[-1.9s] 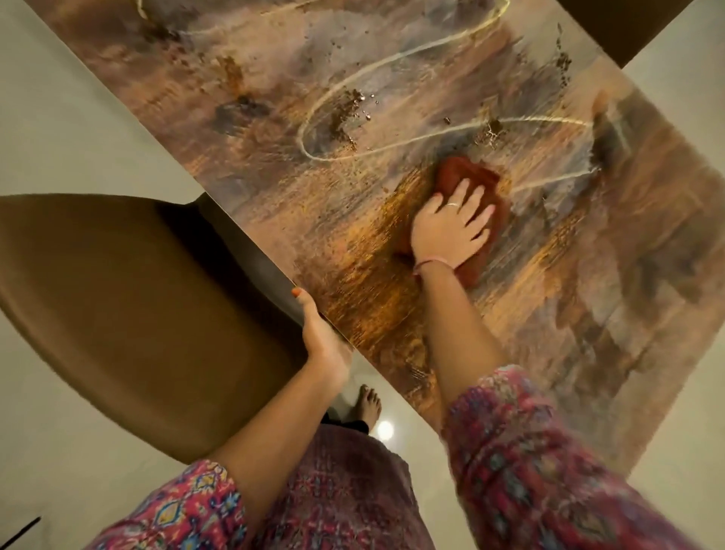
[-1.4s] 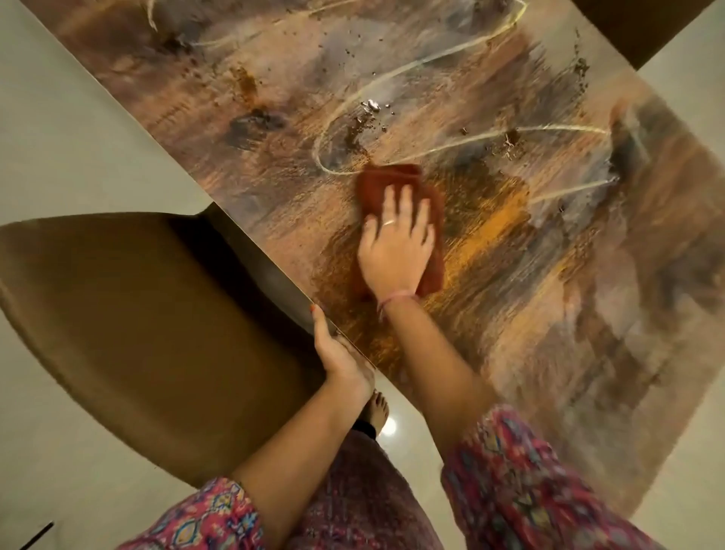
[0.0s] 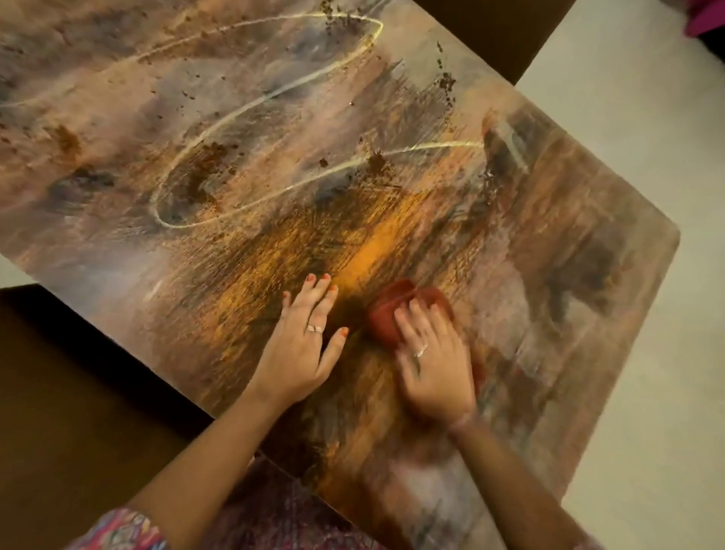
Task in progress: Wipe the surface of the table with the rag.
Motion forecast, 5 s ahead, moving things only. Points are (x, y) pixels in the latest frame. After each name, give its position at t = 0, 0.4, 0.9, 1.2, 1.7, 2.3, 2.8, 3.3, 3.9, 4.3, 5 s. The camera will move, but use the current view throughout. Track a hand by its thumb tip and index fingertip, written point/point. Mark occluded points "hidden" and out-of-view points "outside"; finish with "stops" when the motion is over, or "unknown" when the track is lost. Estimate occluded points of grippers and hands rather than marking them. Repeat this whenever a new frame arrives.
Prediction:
folded rust-red rag: (421, 342) (419, 298) (432, 189) (480, 168) (509, 143) (523, 110) (449, 128) (479, 171) (434, 129) (450, 58) (442, 59)
left hand: (347, 328)/(335, 285) (369, 286)/(359, 250) (394, 262)/(385, 220) (405, 262)/(394, 212) (407, 265)/(399, 226) stops
right hand: (399, 348)/(400, 308) (395, 297)/(406, 262) (411, 182)/(418, 153) (463, 157)/(466, 131) (494, 128)/(502, 108) (512, 90)/(523, 78) (432, 119)/(427, 94) (451, 164)/(464, 144) (407, 118)/(403, 96) (434, 29)/(441, 13) (418, 38)/(423, 17)

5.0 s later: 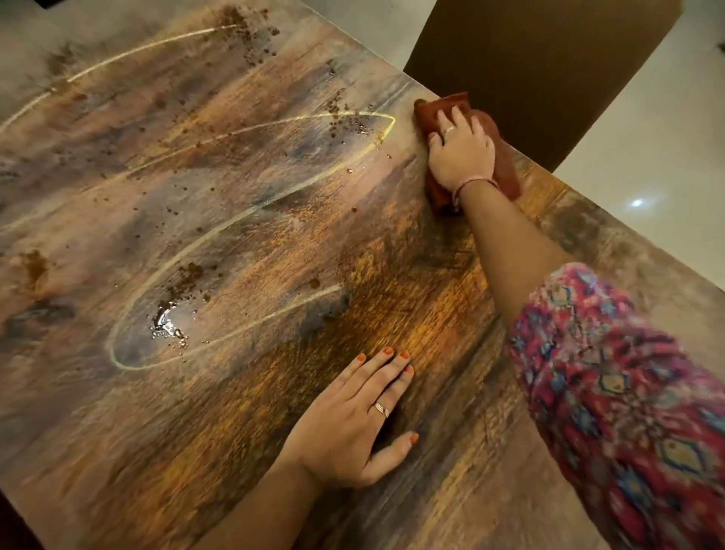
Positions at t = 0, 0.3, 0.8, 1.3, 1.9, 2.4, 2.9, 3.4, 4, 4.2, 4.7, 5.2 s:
folded rust-red rag: (464, 153) (430, 267) (432, 175) (448, 209) (380, 305) (350, 335) (318, 444) (221, 499) outside (81, 538) (225, 346) (42, 393)
left hand: (414, 435)/(409, 371) (416, 438)/(409, 372) (413, 432)/(407, 368) (410, 432)/(406, 369) outside/(238, 500) (11, 517)/(1, 472) outside (6, 445)/(53, 433) (0, 447)/(47, 439) outside/(39, 438) outside/(27, 411) outside/(32, 393)
right hand: (435, 133)/(441, 110) (399, 276)/(381, 248) (397, 167)/(391, 142) (415, 192)/(419, 163) (341, 295)/(349, 256) (310, 319)/(328, 280) (278, 422)/(300, 375) (184, 483)/(200, 424) outside/(128, 536) (26, 525)/(65, 459) (192, 322)/(227, 286) (13, 388)/(32, 337)

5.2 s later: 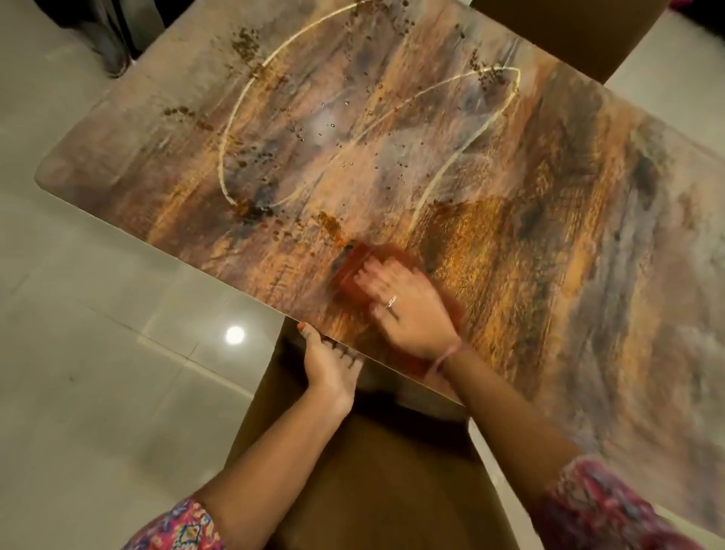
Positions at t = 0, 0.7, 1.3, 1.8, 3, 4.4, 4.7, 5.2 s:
folded rust-red rag: (397, 302) (458, 248) (437, 267) (398, 271) (275, 211) (268, 167) (476, 155) (374, 134)
left hand: (307, 319)/(338, 322) (297, 323)/(327, 328) (276, 320)/(324, 328) (251, 322)/(310, 322) (233, 300)/(255, 312) (296, 265)/(313, 248) stops
right hand: (373, 304)/(361, 271) (437, 230)/(455, 207) (416, 252)/(436, 227) (372, 264)/(372, 230) (248, 203)/(266, 172) (245, 191)/(229, 165) (460, 132)/(485, 125) (357, 130)/(358, 104)

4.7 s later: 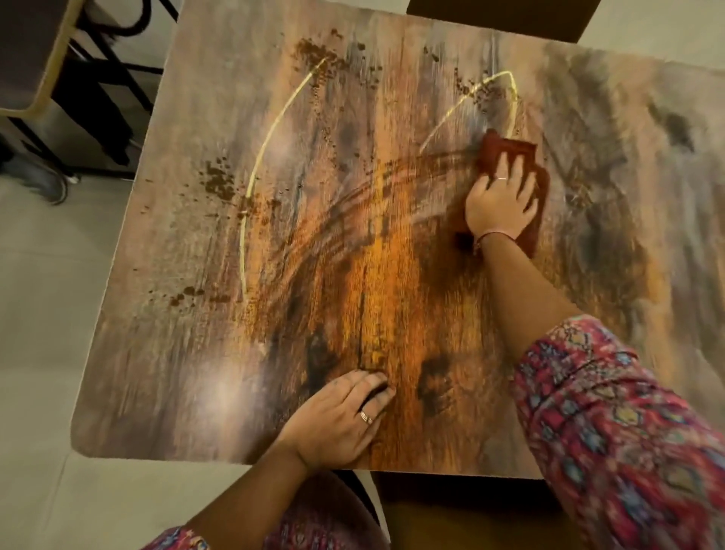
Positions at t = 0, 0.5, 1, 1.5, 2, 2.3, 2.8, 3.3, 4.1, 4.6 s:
folded rust-red rag: (507, 195) (395, 222) (357, 275) (538, 165) (496, 136) (433, 190) (488, 103) (502, 96) (509, 198) (512, 61)
left hand: (383, 419)/(389, 385) (381, 418)/(388, 384) (380, 420)/(389, 388) (388, 276)/(391, 257) (388, 275)/(388, 252) (387, 276)/(390, 251) (387, 276)/(387, 252) (386, 276)/(388, 251) (395, 245)/(395, 224) (397, 245)/(393, 222)
right hand: (483, 179)/(503, 158) (376, 227)/(363, 195) (353, 300)/(319, 280) (520, 145)/(544, 129) (482, 124)/(483, 102) (413, 188)/(402, 164) (464, 93)/(472, 69) (486, 72)/(491, 57) (485, 181)/(496, 158) (491, 42)/(495, 25)

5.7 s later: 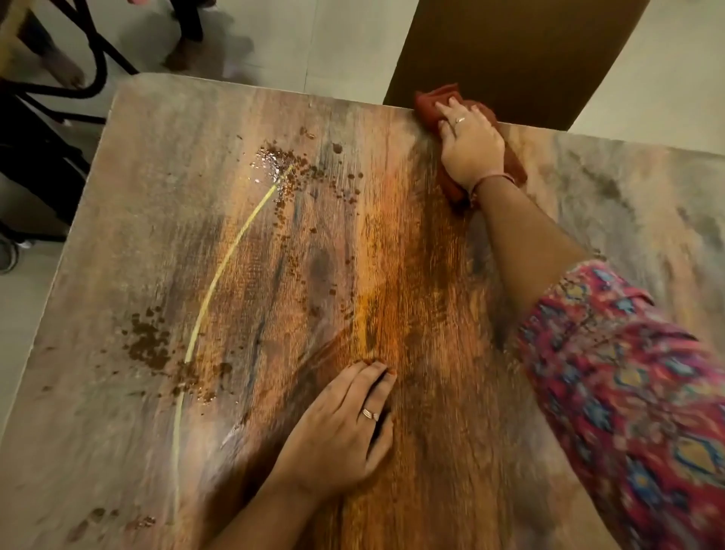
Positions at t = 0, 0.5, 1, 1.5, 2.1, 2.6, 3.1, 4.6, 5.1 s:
folded rust-red rag: (467, 147) (461, 227) (395, 238) (352, 204) (422, 160) (417, 160) (392, 145) (316, 133) (308, 141)
left hand: (393, 418)/(388, 374) (392, 415)/(387, 371) (390, 417)/(387, 372) (393, 422)/(394, 379) (392, 424)/(393, 380) (392, 424)/(392, 382) (393, 422)/(392, 383) (390, 427)/(399, 393) unknown
right hand: (445, 120)/(440, 98) (437, 223)/(422, 194) (375, 252)/(349, 227) (326, 230)/(308, 204) (395, 144)/(394, 117) (377, 143)/(380, 109) (356, 112)/(361, 90) (274, 109)/(271, 84) (265, 122)/(257, 97)

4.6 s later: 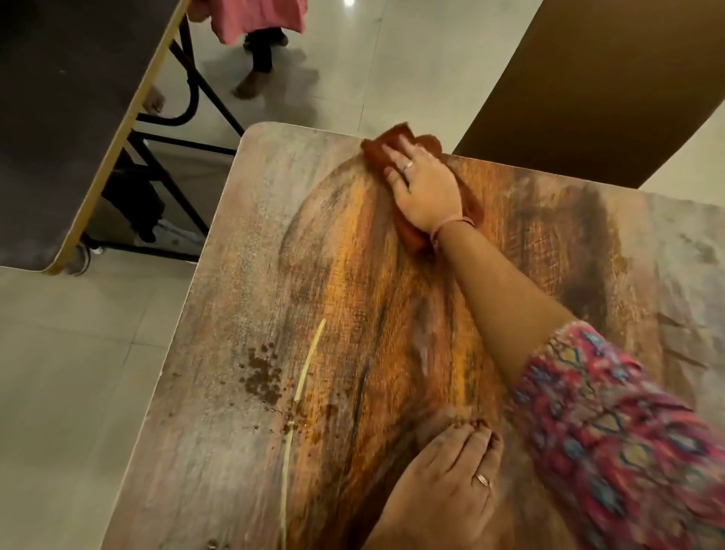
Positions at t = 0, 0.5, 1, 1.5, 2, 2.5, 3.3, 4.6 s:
folded rust-red rag: (420, 187) (415, 196) (462, 283) (455, 394) (330, 528) outside outside outside
right hand: (387, 165)/(383, 141) (379, 177)/(371, 153) (422, 285)/(405, 251) (425, 391)/(403, 354) outside/(266, 524) outside/(249, 543) outside outside

